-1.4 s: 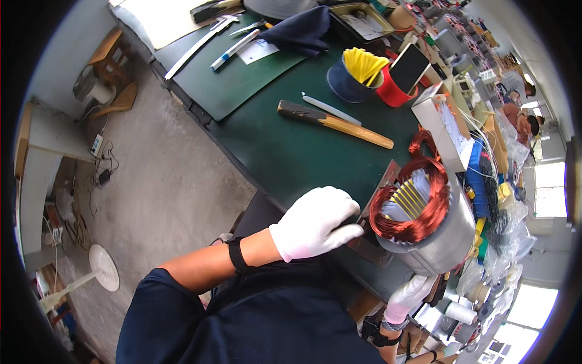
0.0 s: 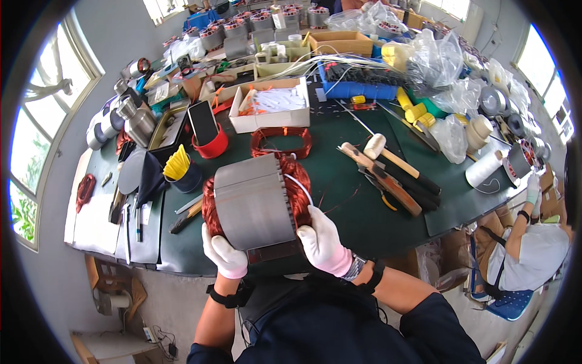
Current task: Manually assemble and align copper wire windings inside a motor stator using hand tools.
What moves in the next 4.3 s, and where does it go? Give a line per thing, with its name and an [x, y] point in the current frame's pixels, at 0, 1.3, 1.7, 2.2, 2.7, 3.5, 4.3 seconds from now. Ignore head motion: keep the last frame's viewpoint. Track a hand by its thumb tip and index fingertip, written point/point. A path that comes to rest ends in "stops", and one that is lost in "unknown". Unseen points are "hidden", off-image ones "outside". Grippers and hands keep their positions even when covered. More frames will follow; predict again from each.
steel motor stator with copper windings: [256, 202] [277, 186] [277, 186] [277, 186] [277, 186] [276, 186] [248, 194]
metal stator cradle stand: [276, 252] [276, 252] [276, 252] [276, 252] [276, 252] [294, 222] [261, 242]
wooden tamping stick with dark grip: [186, 217] [186, 217] [181, 227] [206, 252] [203, 248] [348, 209] [369, 218]
white mallet with wooden handle: [393, 158] [411, 155] [406, 155] [381, 295] [289, 249] [418, 208] [433, 211]
left hand: [215, 230]/[222, 208] [231, 225]/[218, 220] [188, 244]/[182, 237] [220, 260]/[208, 258] [218, 257]/[205, 258] [313, 229]/[308, 216] [353, 258]/[356, 245]
right hand: [295, 230]/[301, 209] [430, 174]/[430, 163] [390, 195]/[386, 199] [339, 272]/[339, 268] [311, 269]/[321, 266] [383, 250]/[382, 236] [402, 241]/[402, 229]

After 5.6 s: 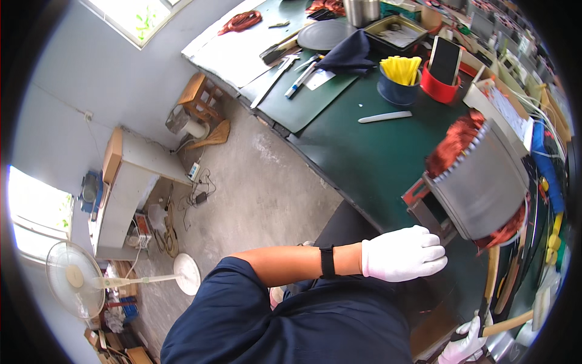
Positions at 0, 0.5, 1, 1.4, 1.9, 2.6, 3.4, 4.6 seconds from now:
steel motor stator with copper windings: [478, 180] [478, 180] [478, 180] [478, 180] [478, 180] [478, 180] [474, 172] [471, 167]
metal stator cradle stand: [430, 210] [430, 210] [430, 210] [430, 210] [430, 210] [430, 210] [439, 229] [444, 233]
wooden tamping stick with dark grip: [489, 287] [482, 266] [482, 253] [483, 255] [477, 314] [500, 279] [525, 264] [535, 264]
white mallet with wooden handle: [514, 321] [503, 323] [543, 280] [545, 274] hidden [536, 265] hidden hidden
left hand: [424, 270]/[442, 259] [469, 303]/[483, 300] [461, 288]/[461, 285] [463, 287]/[463, 283] [434, 349]/[436, 344] [457, 314]/[476, 308] [416, 235]/[433, 213] [418, 235]/[435, 214]
right hand: [477, 317]/[481, 312] [451, 312]/[464, 305] [493, 318]/[509, 300] [504, 297]/[512, 292] [506, 300]/[508, 295] [493, 293]/[500, 291] [497, 274]/[509, 264] [494, 256]/[496, 255]

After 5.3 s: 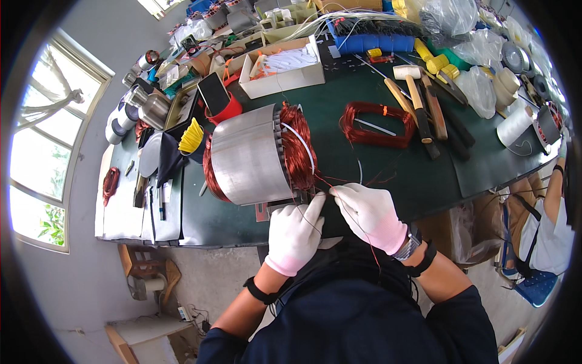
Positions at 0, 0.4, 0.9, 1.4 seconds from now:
left hand: [316, 222]/[321, 196] [330, 217]/[325, 213] [304, 243]/[323, 219] [244, 205]/[241, 185]
right hand: [339, 200]/[336, 192] [346, 191]/[340, 183] [313, 208]/[297, 189] [286, 98]/[302, 103]

